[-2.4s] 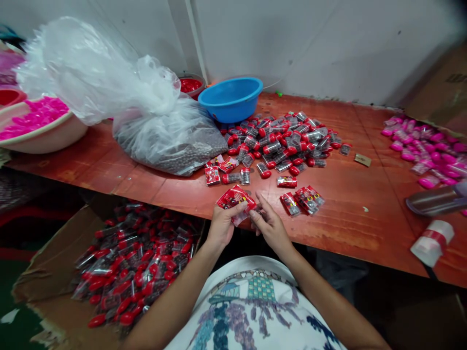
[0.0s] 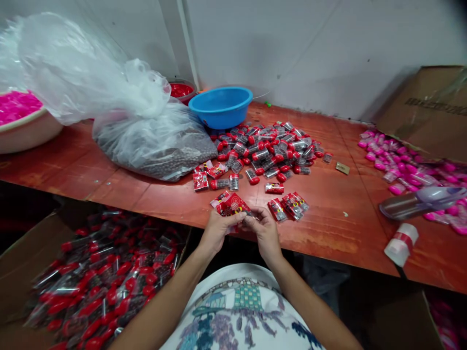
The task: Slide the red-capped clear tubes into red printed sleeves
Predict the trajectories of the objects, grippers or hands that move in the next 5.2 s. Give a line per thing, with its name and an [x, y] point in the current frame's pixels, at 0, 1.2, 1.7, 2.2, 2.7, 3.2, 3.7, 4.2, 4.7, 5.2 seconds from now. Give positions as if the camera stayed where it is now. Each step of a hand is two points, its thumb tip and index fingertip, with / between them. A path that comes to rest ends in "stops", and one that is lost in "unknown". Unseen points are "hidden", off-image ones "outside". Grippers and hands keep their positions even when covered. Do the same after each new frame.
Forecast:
stack of red printed sleeves: [224, 204] [226, 208] [211, 208] [210, 208] [208, 207] [210, 204] [210, 203] [218, 204] stops
red-capped clear tube: [244, 211] [287, 197] stops
red-capped clear tube: [233, 182] [233, 182] [231, 182] [241, 201] [232, 209] [233, 208] [232, 208] [235, 206] stops
left hand: [245, 214]/[241, 208] [240, 208]/[236, 199] [216, 199]/[213, 198] [215, 198]/[214, 198] [218, 196]/[218, 197] [228, 203]/[219, 192] [231, 208]/[224, 191] [238, 212]/[233, 203] [240, 209]/[235, 204] [238, 207]/[234, 203]
right hand: [247, 217]/[250, 210] [250, 212]/[249, 202] [237, 190]/[230, 182] [242, 209]/[240, 194] [238, 221]/[233, 203] [241, 220]/[236, 204] [241, 222]/[237, 205] [244, 219]/[245, 208] stops

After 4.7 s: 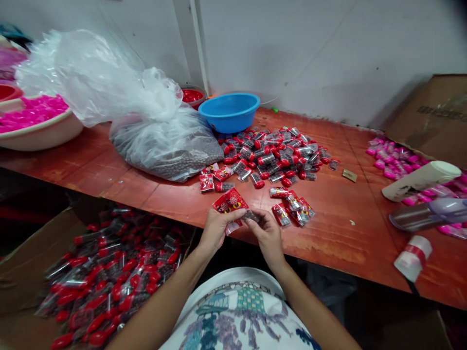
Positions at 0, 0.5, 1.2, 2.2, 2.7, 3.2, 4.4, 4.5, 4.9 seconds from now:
stack of red printed sleeves: [227, 204] [224, 205] [228, 208] [232, 216] [224, 211] hidden [223, 206] stops
red-capped clear tube: [245, 210] [244, 210] [244, 211] [277, 201] hidden hidden hidden hidden hidden
red-capped clear tube: [257, 180] [257, 180] [257, 180] [257, 180] [257, 180] [252, 198] [250, 215] [250, 215] [253, 212]
left hand: [245, 211]/[240, 206] [243, 209]/[239, 205] [249, 218]/[244, 211] [242, 213]/[240, 205] [231, 207]/[228, 204] unknown
right hand: [250, 220]/[251, 212] [250, 221]/[251, 213] [250, 224]/[251, 216] [274, 209]/[276, 202] [244, 195]/[239, 190] [252, 202]/[250, 194] [248, 217]/[249, 210] [249, 216]/[249, 209] [250, 215]/[253, 207]

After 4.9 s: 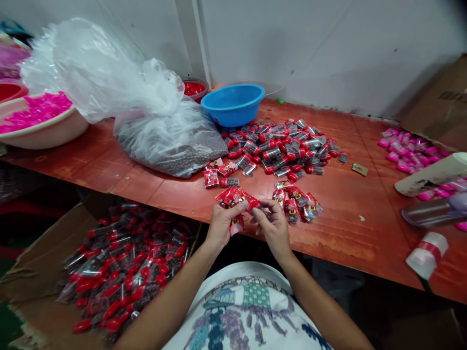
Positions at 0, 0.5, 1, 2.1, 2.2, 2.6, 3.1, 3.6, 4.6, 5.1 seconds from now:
red-capped clear tube: [259, 208] [257, 212] [255, 210] [258, 207] [259, 208] [261, 213] [261, 212] [257, 211] [257, 207] [278, 196]
left hand: [248, 203]/[245, 201] [251, 210]/[241, 189] [251, 209]/[248, 202] [254, 208]/[249, 202] [250, 206]/[247, 202] [255, 209]/[249, 204] [255, 208]/[250, 203] [253, 209]/[247, 202] [253, 206]/[248, 197] [236, 197]/[240, 196]
right hand: [256, 211]/[259, 203] [254, 216]/[255, 209] [255, 216]/[254, 207] [256, 216]/[260, 205] [257, 216]/[260, 205] [255, 217]/[257, 207] [255, 216]/[258, 205] [255, 219]/[257, 207] [259, 218]/[260, 203] [284, 204]/[282, 195]

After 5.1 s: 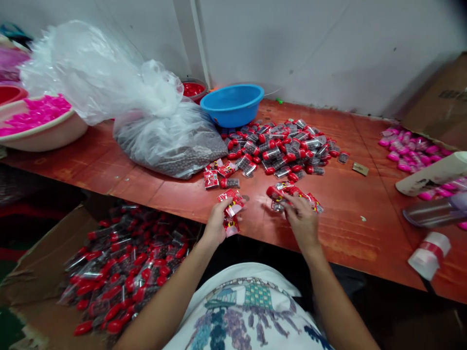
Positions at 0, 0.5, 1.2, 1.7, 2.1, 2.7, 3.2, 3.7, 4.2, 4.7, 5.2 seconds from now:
stack of red printed sleeves: [231, 208] [228, 208] [221, 204] [221, 204] [235, 207] [235, 207] [236, 207] [236, 203] [240, 205] [238, 208] [234, 210]
red-capped clear tube: [278, 196] [305, 197] hidden hidden hidden hidden hidden hidden hidden hidden hidden
red-capped clear tube: [229, 183] [229, 183] [229, 183] [248, 191] [262, 205] [259, 208] [260, 208] [259, 213] [260, 211] [258, 207] [293, 193]
left hand: [235, 198]/[239, 197] [235, 204]/[237, 202] [224, 201]/[222, 202] [228, 200]/[226, 200] [242, 196]/[240, 197] [244, 198]/[241, 199] [250, 203]/[244, 200] [251, 205]/[242, 202] [259, 211]/[249, 204] [256, 209]/[249, 201] [241, 203]/[242, 202]
right hand: [284, 204]/[282, 196] [306, 196]/[304, 187] [241, 188]/[233, 184] [252, 198]/[248, 194] [266, 214]/[265, 208] [263, 216]/[263, 209] [266, 216]/[266, 206] [262, 222]/[261, 210] [263, 220]/[263, 209] [262, 215]/[260, 208] [292, 197]/[297, 190]

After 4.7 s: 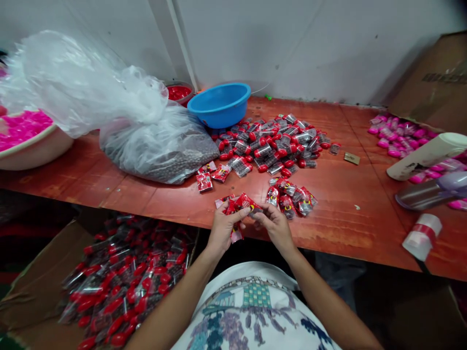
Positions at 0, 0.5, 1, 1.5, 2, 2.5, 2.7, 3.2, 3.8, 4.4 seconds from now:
stack of red printed sleeves: [231, 209] [228, 212] [220, 206] [220, 205] [225, 205] [226, 202] [226, 202] [228, 201] [231, 202] [234, 202]
red-capped clear tube: [252, 206] [286, 189] hidden hidden hidden hidden hidden hidden hidden hidden
red-capped clear tube: [243, 169] [243, 169] [243, 169] [247, 177] [253, 197] [250, 206] [249, 207] [250, 209] [249, 206] [252, 206]
left hand: [249, 209]/[243, 201] [234, 204]/[236, 203] [227, 198]/[224, 194] [217, 193]/[217, 193] [226, 196]/[225, 194] [237, 201]/[232, 198] [241, 204]/[235, 198] [241, 204]/[234, 197] [245, 206]/[237, 198] [251, 208]/[243, 198]
right hand: [256, 214]/[254, 207] [285, 193]/[290, 185] [235, 199]/[232, 189] [237, 185]/[240, 181] [251, 207]/[250, 189] [250, 214]/[248, 199] [250, 216]/[248, 202] [254, 216]/[246, 203] [252, 215]/[247, 201] [251, 212]/[257, 199]

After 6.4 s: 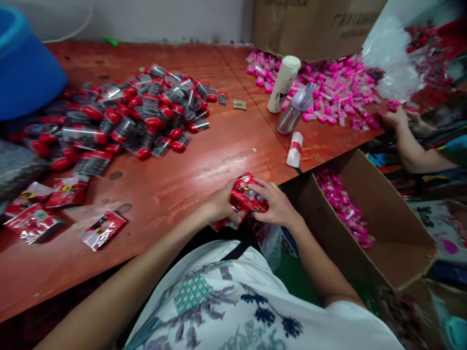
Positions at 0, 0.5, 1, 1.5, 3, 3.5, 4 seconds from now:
stack of red printed sleeves: hidden hidden [221, 244] [115, 228] [100, 243] [96, 244] [94, 247]
red-capped clear tube: hidden hidden hidden hidden [144, 171] [115, 232] [122, 231]
bunch of tubes in red sleeves: [249, 194] [265, 217] hidden hidden hidden hidden hidden
right hand: [255, 211]/[248, 185] [275, 222]/[274, 212] [249, 211]/[244, 208] [154, 156]/[145, 133] [139, 189]/[149, 184] [131, 239]/[108, 223] [133, 238]/[114, 219]

